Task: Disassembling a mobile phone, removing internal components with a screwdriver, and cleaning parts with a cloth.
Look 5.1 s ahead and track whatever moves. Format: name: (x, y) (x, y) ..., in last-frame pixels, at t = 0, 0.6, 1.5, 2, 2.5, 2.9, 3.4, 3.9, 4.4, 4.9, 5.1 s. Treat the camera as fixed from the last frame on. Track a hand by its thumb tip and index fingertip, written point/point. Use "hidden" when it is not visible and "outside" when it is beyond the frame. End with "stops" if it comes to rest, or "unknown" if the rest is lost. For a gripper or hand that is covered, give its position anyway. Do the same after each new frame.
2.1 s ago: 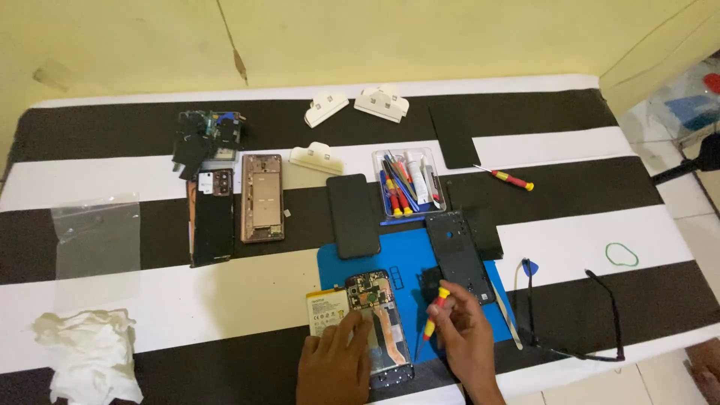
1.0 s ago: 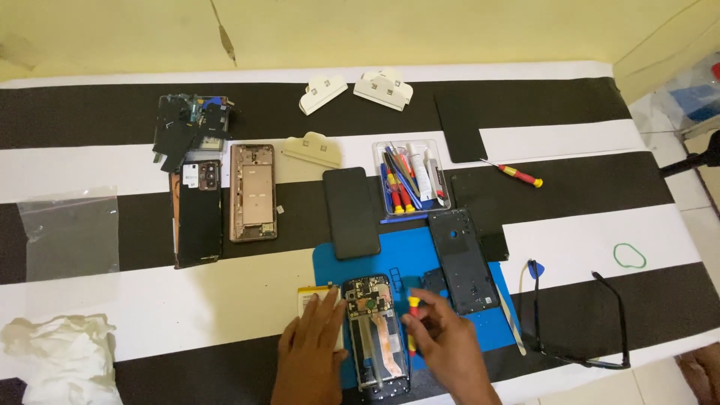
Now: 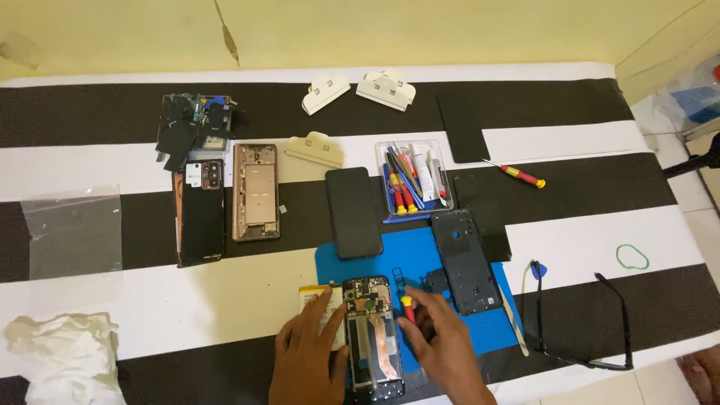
red and yellow screwdriver: (411, 322) (415, 331) (416, 269) (400, 264) (402, 264) (402, 264) (393, 273) (387, 273) stops
left hand: (342, 355)/(345, 310) (377, 341)/(369, 308) (371, 341)/(372, 304) (370, 343)/(371, 300) (372, 343)/(370, 302) (372, 341)/(371, 302) (371, 339)/(371, 302) (368, 338)/(368, 300) (379, 272)/(397, 262) (383, 274)/(394, 267) (389, 278)/(394, 260)
right hand: (401, 326)/(407, 291) (410, 330)/(418, 306) (414, 272)/(427, 243) (400, 269)/(418, 250) (402, 267)/(420, 251) (400, 268)/(419, 252) (397, 281)/(399, 270) (396, 275)/(402, 273) (386, 267)/(385, 256) stops

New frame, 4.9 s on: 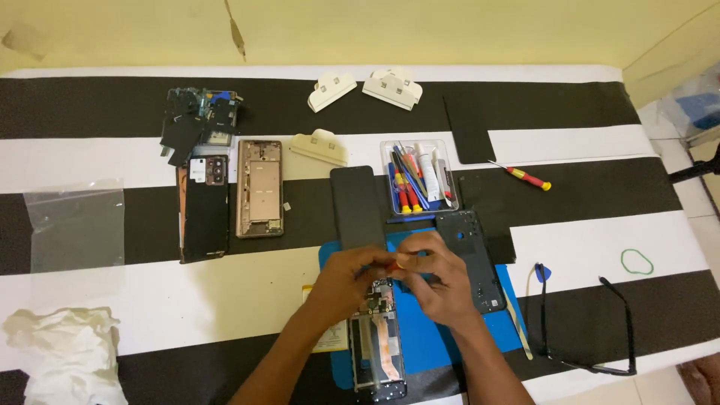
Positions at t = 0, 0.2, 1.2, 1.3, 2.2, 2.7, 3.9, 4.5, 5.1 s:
red and yellow screwdriver: (393, 268) (391, 267) (390, 266) (394, 263) (390, 266) (389, 263) (393, 267) (364, 245) (341, 240)
left hand: (384, 272)/(395, 266) (390, 276)/(395, 258) (394, 279)/(387, 264) (390, 273)/(395, 266) (391, 280)/(396, 258) (384, 273)/(394, 256) (397, 272)/(402, 257) (376, 255)/(372, 246) (347, 248)/(337, 226)
right hand: (392, 267)/(393, 260) (390, 264)/(390, 258) (385, 267)/(391, 253) (392, 261)/(393, 249) (384, 266)/(390, 247) (387, 265)/(392, 248) (392, 260)/(390, 251) (419, 240)/(412, 232) (415, 197)/(412, 186)

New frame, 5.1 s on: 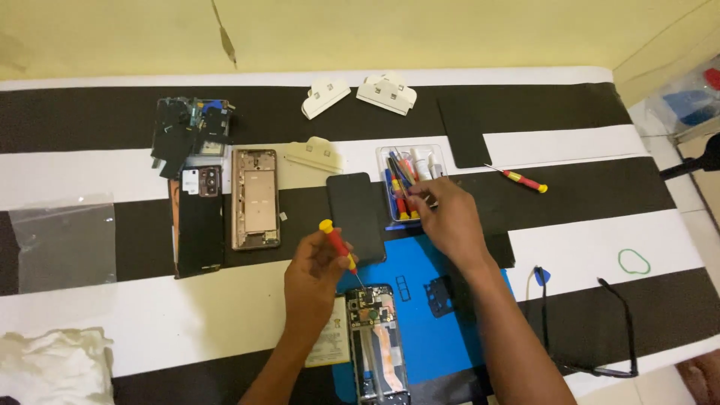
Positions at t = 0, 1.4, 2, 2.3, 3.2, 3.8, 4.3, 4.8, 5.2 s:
red and yellow screwdriver: (341, 247) (393, 243) (401, 237) (397, 239) (394, 234) (374, 250) (347, 237) (345, 240) (337, 250)
metal tweezers: (405, 177) (405, 177) (405, 177) (405, 177) (405, 177) (405, 177) (398, 168) (433, 190) (401, 252)
left hand: (347, 256)/(337, 233) (332, 239)/(339, 234) (334, 241)/(345, 237) (336, 245)/(346, 238) (343, 250)/(353, 242) (371, 276)/(366, 238) (355, 254)/(345, 227) (349, 258)/(355, 239) (352, 265)/(354, 258)
right hand: (415, 202)/(411, 191) (390, 242)/(396, 214) (395, 245)/(406, 207) (394, 248)/(404, 210) (388, 241)/(400, 203) (369, 260)/(380, 228) (407, 175)/(411, 170) (430, 215)/(431, 185) (405, 262)/(396, 242)

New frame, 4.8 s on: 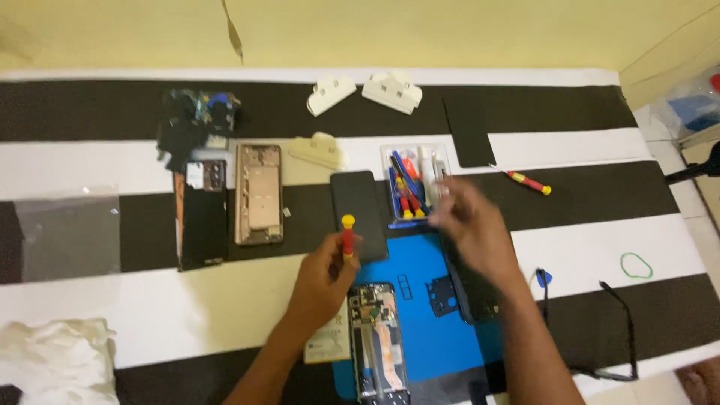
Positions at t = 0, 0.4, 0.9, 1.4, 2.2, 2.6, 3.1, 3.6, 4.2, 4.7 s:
metal tweezers: (438, 194) (405, 255) (411, 285) (397, 273) stops
left hand: (353, 260)/(359, 241) (356, 267)/(358, 260) (357, 260)/(352, 248) (357, 260)/(349, 247) stops
right hand: (434, 219)/(435, 189) (409, 265)/(400, 245) (413, 284)/(402, 279) (404, 267)/(391, 273) (405, 268)/(395, 277) stops

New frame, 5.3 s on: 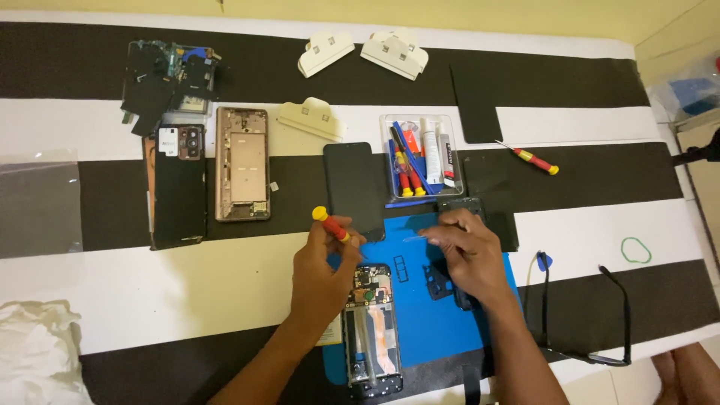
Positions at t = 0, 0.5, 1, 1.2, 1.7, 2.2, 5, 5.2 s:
red and yellow screwdriver: (339, 231) (338, 231) (317, 220) (316, 220) (321, 222) (322, 221) (256, 315) (256, 315)
metal tweezers: (422, 236) (444, 230) (490, 232) (497, 249) (489, 273) (482, 272) (529, 318) (529, 318)
crumpled white cloth: (38, 353) (38, 353) (38, 353) (38, 353) (38, 353) (38, 353) (341, 380) (461, 355)
left hand: (355, 242)/(347, 222) (354, 241)/(345, 220) (337, 227)/(327, 207) (336, 226)/(324, 207) (341, 236)/(332, 213) (341, 235)/(333, 211) (304, 366)/(307, 369) (418, 392)/(432, 371)
right hand: (434, 231)/(421, 237) (450, 228)/(442, 227) (497, 230)/(488, 225) (509, 247)/(496, 241) (499, 286)/(491, 271) (501, 289)/(478, 271) outside/(388, 362) (442, 387)/(446, 361)

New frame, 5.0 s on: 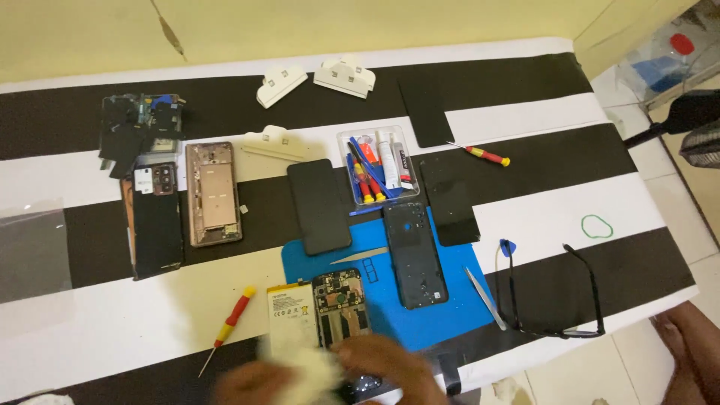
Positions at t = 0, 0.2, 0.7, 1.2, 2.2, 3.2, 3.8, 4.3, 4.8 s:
crumpled white cloth: (302, 371) (399, 334) (454, 238) (445, 243) (443, 276) (447, 260) (463, 278) (461, 302) (231, 373)
left hand: (291, 375)/(295, 378) (391, 381)/(400, 358) (429, 293)/(414, 237) (421, 286)/(411, 234) (417, 295)/(408, 238) (418, 293)/(409, 237) (418, 293)/(411, 238) (445, 284)/(437, 245) (235, 371)/(247, 342)
right hand: (344, 394)/(348, 351) (417, 375)/(417, 349) (459, 282)/(442, 262) (456, 301)/(433, 272) (456, 279)/(448, 270) (464, 289)/(439, 277) (472, 289)/(461, 278) (474, 298)/(462, 286) (428, 311)/(426, 300)

